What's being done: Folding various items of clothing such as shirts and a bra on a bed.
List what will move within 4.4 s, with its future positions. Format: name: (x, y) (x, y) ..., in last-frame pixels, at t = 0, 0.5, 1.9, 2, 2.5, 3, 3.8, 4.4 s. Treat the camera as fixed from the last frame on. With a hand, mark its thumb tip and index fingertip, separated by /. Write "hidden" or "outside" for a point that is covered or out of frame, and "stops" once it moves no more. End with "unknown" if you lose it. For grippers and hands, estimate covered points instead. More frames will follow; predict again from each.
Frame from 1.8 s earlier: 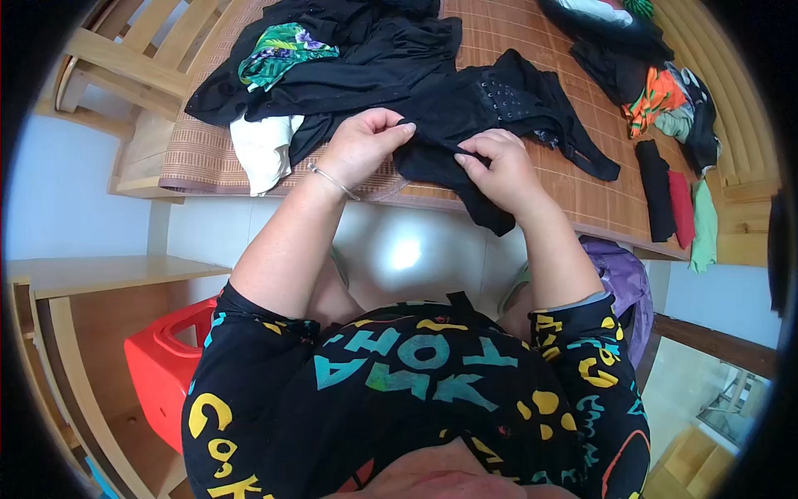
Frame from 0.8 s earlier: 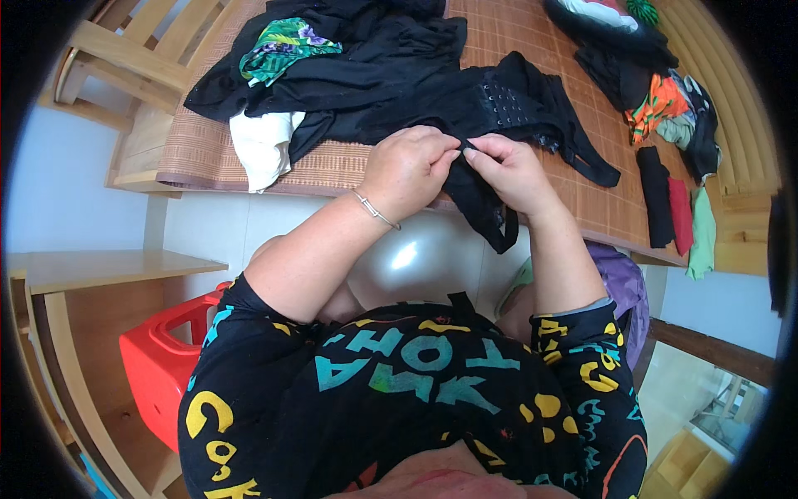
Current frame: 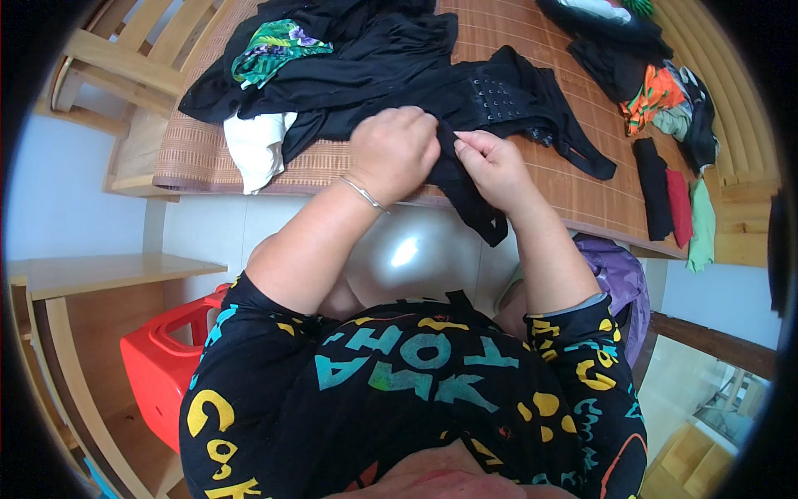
left hand: (431, 134)/(431, 126) (437, 223)/(430, 218) (429, 150)/(443, 133) (432, 151)/(444, 129) (439, 147)/(447, 133) (436, 155)/(440, 146) (442, 152)/(441, 145) (426, 147)/(426, 145)
right hand: (455, 148)/(448, 138) (459, 154)/(455, 141) (480, 165)/(471, 152) (480, 163)/(470, 150) (473, 161)/(459, 149) (466, 166)/(452, 157) stops

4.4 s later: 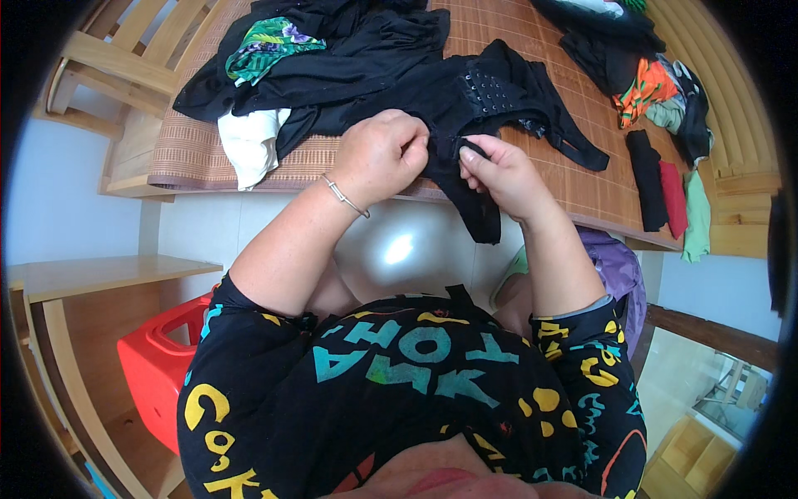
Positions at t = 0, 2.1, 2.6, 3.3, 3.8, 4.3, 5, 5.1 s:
left hand: (418, 140)/(419, 138) (423, 142)/(422, 140) (441, 228)/(441, 227) (467, 196)/(469, 180) (452, 167)/(461, 125) (430, 136)/(438, 118) (449, 164)/(448, 146) (438, 147)/(437, 139)
right hand: (462, 154)/(449, 152) (468, 146)/(457, 144) (505, 136)/(487, 125) (481, 169)/(489, 160) (476, 176)/(468, 169) (491, 161)/(504, 145) (509, 151)/(488, 143) (508, 151)/(487, 144)

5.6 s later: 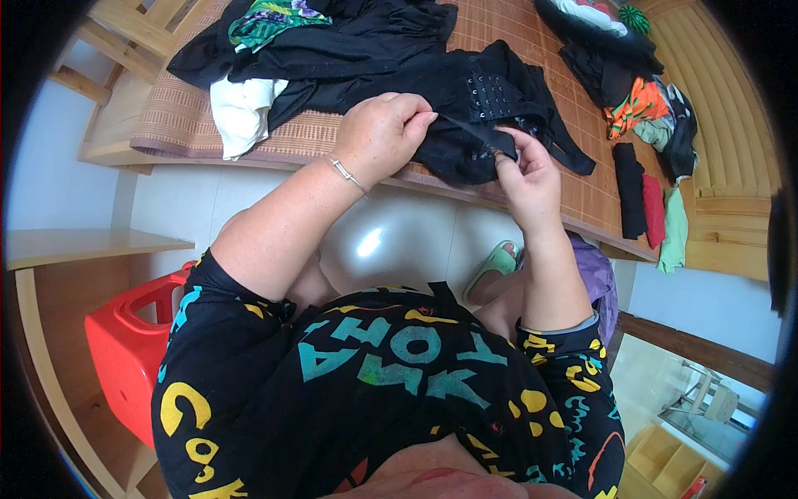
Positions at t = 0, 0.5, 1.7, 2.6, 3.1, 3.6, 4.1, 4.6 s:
black lace bra: (471, 110) (472, 113) (465, 113) (419, 124) (424, 131) (421, 133) (423, 132) (451, 124)
left hand: (428, 119)/(423, 113) (421, 186)/(432, 168) (380, 149)/(384, 123) (307, 115)/(293, 109) (316, 112)/(298, 107) (315, 123)/(308, 116) (311, 109)/(303, 102) (321, 61)/(315, 64)
right hand: (495, 152)/(496, 137) (480, 246)/(487, 231) (519, 101)/(525, 95) (513, 87)/(498, 74) (532, 98)/(537, 112) (526, 95)/(514, 92) (543, 129)/(551, 106) (594, 134)/(600, 150)

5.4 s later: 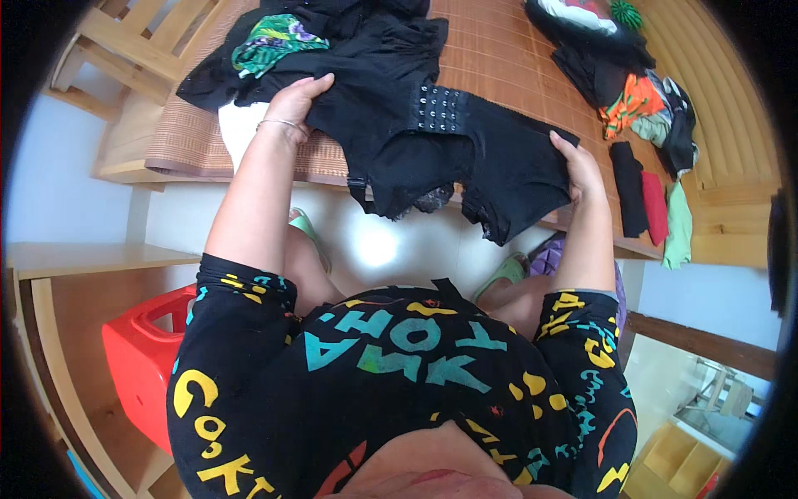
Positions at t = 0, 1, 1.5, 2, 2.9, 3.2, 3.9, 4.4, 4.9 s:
black lace bra: (436, 135) (456, 160) (441, 122) (486, 175) (461, 143) (468, 137) (675, 310) (584, 326) (586, 294)
left hand: (334, 74)/(338, 79) (451, 117)/(444, 110) (461, 174)/(465, 167) (386, 140)/(442, 103) (419, 112)/(405, 86) (400, 105)/(401, 90) (404, 119)/(403, 118) (382, 112)/(385, 114) (378, 113)/(375, 116)
right hand: (555, 135)/(548, 137) (480, 123)/(478, 128) (473, 142)/(474, 131) (551, 119)/(526, 110) (498, 158)/(469, 140) (497, 161)/(489, 142) (675, 333)/(683, 325) (589, 339)/(588, 338) (590, 300)/(598, 305)

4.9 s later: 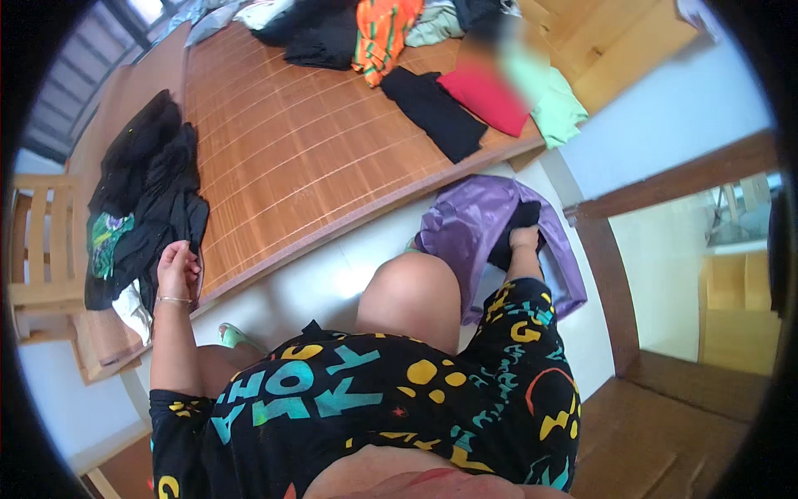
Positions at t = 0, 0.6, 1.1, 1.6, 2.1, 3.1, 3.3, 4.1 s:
black shirt: (162, 212) (162, 212) (162, 212) (162, 212) (162, 212) (129, 205) (182, 202) (225, 188)
black garment with small studs: (125, 162) (125, 162) (125, 162) (125, 162) (125, 162) (102, 222) (120, 223) (81, 335)
green floral garment: (107, 241) (107, 241) (107, 241) (107, 241) (107, 241) (112, 196) (115, 184) (62, 391)
left hand: (186, 240)/(188, 242) (196, 236)/(199, 239) (198, 235)/(201, 236) (200, 238)/(203, 236) (158, 241)/(160, 243) (35, 174)/(46, 158) (57, 199)/(60, 194) unknown
right hand: (521, 230)/(536, 228) (580, 222)/(543, 237) unknown

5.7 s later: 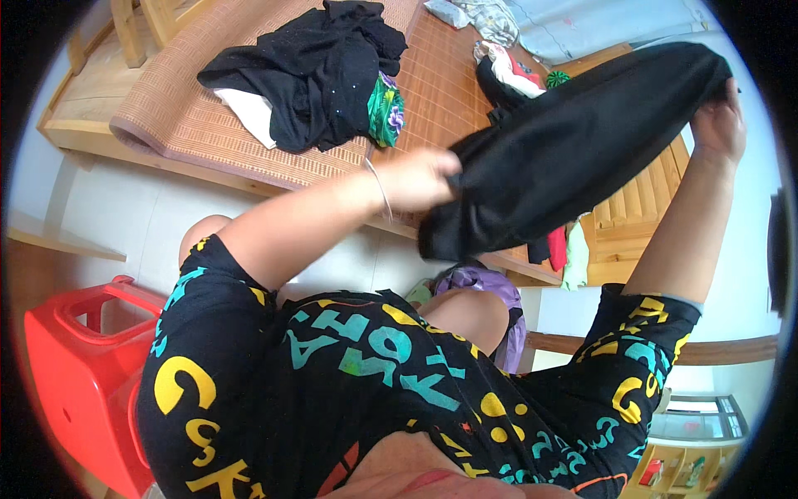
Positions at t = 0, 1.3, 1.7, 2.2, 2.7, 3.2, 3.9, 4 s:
black shirt: (561, 156) (410, 131) (416, 150) (399, 142) (452, 164) (451, 186) (411, 152) (417, 159)
left hand: (460, 191)/(466, 185) (262, 0)/outside (228, 14)/outside (203, 13)/outside (442, 275)/(489, 209) (443, 329)/(458, 299) (376, 98)/(375, 70) (402, 143)/(404, 112)
right hand: (735, 93)/(717, 68) (504, 200)/(505, 200) (552, 223)/(548, 220) (464, 197)/(472, 190) (405, 217)/(408, 200) (411, 212)/(412, 192) (449, 183)/(453, 178) (444, 185)/(449, 182)

